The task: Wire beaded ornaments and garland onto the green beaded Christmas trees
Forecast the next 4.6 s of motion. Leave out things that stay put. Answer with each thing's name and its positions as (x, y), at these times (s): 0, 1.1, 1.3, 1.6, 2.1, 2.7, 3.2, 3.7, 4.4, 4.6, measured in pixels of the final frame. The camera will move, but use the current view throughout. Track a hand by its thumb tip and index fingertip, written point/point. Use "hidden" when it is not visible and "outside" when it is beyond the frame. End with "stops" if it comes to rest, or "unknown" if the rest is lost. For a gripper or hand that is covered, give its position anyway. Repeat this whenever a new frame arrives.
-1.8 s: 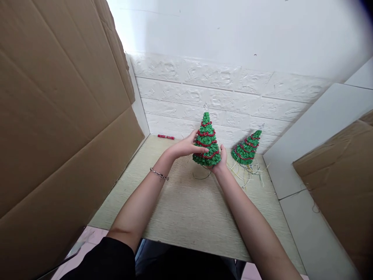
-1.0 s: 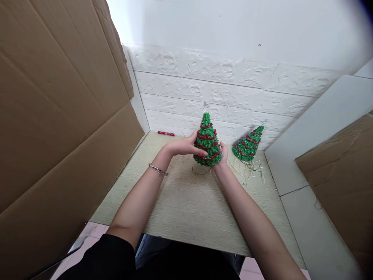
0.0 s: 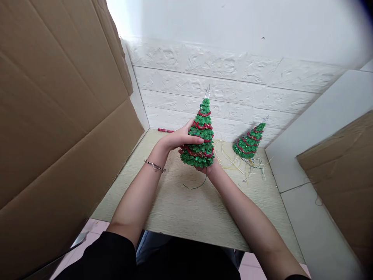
green beaded Christmas tree with red garland: (200, 140) (194, 131) (196, 133) (202, 138) (204, 143) (205, 146) (205, 152) (200, 149) (198, 145) (197, 144)
thin gold wire strand: hidden (222, 147) (234, 133) (233, 117) (219, 134) (219, 135) (230, 127) (230, 121) (210, 140) (210, 142)
left hand: (204, 142)/(206, 120) (205, 129)/(200, 124) (206, 131)/(202, 126) (209, 135)/(210, 133) (207, 141)/(217, 132) (206, 148)/(216, 138) (208, 158)/(216, 146) (205, 155)/(211, 144) (208, 148)/(209, 137) (208, 147)/(209, 137)
right hand: (199, 137)/(187, 137) (224, 149)/(224, 153) (235, 131)/(235, 138) (240, 111)/(238, 125) (211, 133)/(214, 141) (211, 137)/(207, 136) (238, 116)/(236, 120) (243, 116)/(238, 116) (213, 140)/(210, 143) (212, 143)/(210, 148)

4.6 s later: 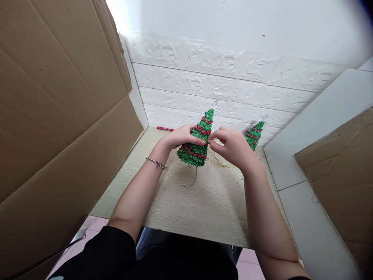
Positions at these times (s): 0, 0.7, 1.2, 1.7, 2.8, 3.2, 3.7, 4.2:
thin gold wire strand: (209, 140) (210, 140) (208, 139) (211, 137) (206, 135) (208, 138) (213, 134) (210, 137)
left hand: (207, 145)/(208, 135) (207, 147)/(208, 137) (206, 147)/(208, 138) (207, 147)/(207, 138) (207, 143)/(208, 134) (207, 136)/(203, 129) (208, 138)/(205, 130) (211, 142)/(210, 133)
right hand: (211, 141)/(209, 146) (213, 141)/(213, 145) (210, 141)/(211, 146) (213, 138)/(212, 142) (207, 134)/(204, 139) (208, 141)/(209, 140) (217, 133)/(215, 136) (212, 138)/(209, 137)

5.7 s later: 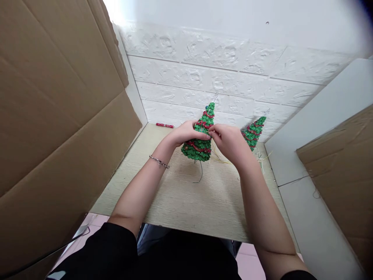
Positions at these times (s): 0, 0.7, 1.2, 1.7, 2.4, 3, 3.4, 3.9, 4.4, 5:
green beaded Christmas tree with red garland: (200, 137) (199, 136) (199, 138) (193, 129) (199, 146) (199, 149) (198, 149) (192, 137) stops
thin gold wire strand: hidden hidden hidden (217, 154) (215, 140) (221, 125) (228, 122) (221, 123) (208, 129) (209, 129)
left hand: (211, 139)/(210, 129) (210, 139)/(209, 129) (210, 141)/(209, 131) (204, 132)/(200, 124) (204, 150)/(209, 140) (202, 153)/(211, 141) (202, 155)/(211, 144) (205, 139)/(200, 129) (199, 140)/(191, 118) (200, 140)/(194, 121)
right hand: (212, 132)/(208, 136) (206, 131)/(211, 134) (205, 130)/(217, 140) (219, 157)/(218, 156) (208, 147)/(211, 149) (211, 131)/(209, 135) (236, 109)/(230, 116) (238, 109)/(229, 113) (211, 128)/(208, 131) (212, 129)/(209, 131)

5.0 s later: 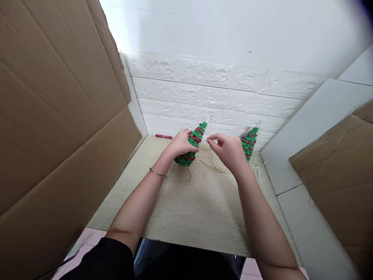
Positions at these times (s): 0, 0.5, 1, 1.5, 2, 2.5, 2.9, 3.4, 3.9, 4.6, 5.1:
green beaded Christmas tree with red garland: (190, 147) (193, 140) (191, 140) (191, 138) (192, 139) (191, 137) (188, 132) (191, 133) stops
thin gold wire strand: (206, 141) (207, 138) (204, 141) (202, 144) (202, 145) (199, 142) (203, 139) (205, 139) (205, 142) (206, 143) (211, 149)
left hand: (198, 151)/(192, 133) (198, 145)/(190, 122) (197, 139)/(195, 133) (195, 137)/(195, 132) (198, 138)/(197, 133) (198, 135)/(196, 130) (192, 126)/(191, 125) (195, 130)/(194, 127) (196, 131)/(196, 129) (200, 134)/(198, 130) (197, 132)/(196, 129)
right hand: (209, 140)/(205, 142) (211, 137)/(209, 140) (206, 141)/(203, 143) (203, 145)/(202, 149) (203, 144)/(203, 146) (203, 143)/(198, 144) (207, 141)/(206, 142) (211, 137)/(206, 140) (210, 143)/(205, 137) (211, 142)/(204, 145) (218, 154)/(216, 158)

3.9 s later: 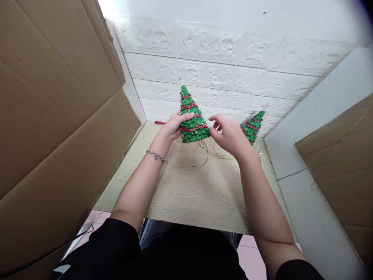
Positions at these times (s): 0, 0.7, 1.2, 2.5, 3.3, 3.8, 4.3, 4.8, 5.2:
thin gold wire strand: (206, 127) (208, 128) (212, 134) (210, 132) (213, 123) (205, 125) (203, 127) (205, 128) (205, 130)
right hand: (211, 128)/(206, 122) (213, 126)/(205, 130) (220, 139)/(218, 143) (210, 137)/(210, 133) (213, 121)/(216, 122) (204, 126)/(207, 125) (204, 126)/(201, 129) (200, 126)/(209, 129) (200, 127)/(210, 130)

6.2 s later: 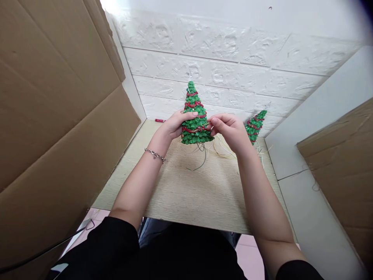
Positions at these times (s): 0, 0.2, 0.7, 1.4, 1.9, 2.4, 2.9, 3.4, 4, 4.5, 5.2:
green beaded Christmas tree with red garland: (195, 118) (196, 118) (198, 120) (196, 119) (195, 117) (194, 117) (199, 124) (199, 121) (197, 121) (195, 117) (186, 115)
left hand: (200, 114)/(200, 115) (201, 115)/(201, 115) (205, 119)/(203, 115) (203, 116)/(201, 113) (202, 116)/(200, 113) (200, 117)/(199, 112) (205, 127)/(200, 104) (203, 121)/(204, 106) (202, 112)/(196, 110) (204, 111)/(194, 107) (195, 111)/(184, 103)
right hand: (210, 118)/(208, 123) (206, 124)/(206, 126) (207, 125)/(212, 129) (205, 125)/(207, 127) (205, 125)/(206, 129) (211, 116)/(210, 122) (203, 125)/(198, 122) (212, 126)/(212, 125) (219, 120)/(218, 118) (219, 117)/(217, 112) (206, 152)/(207, 151)

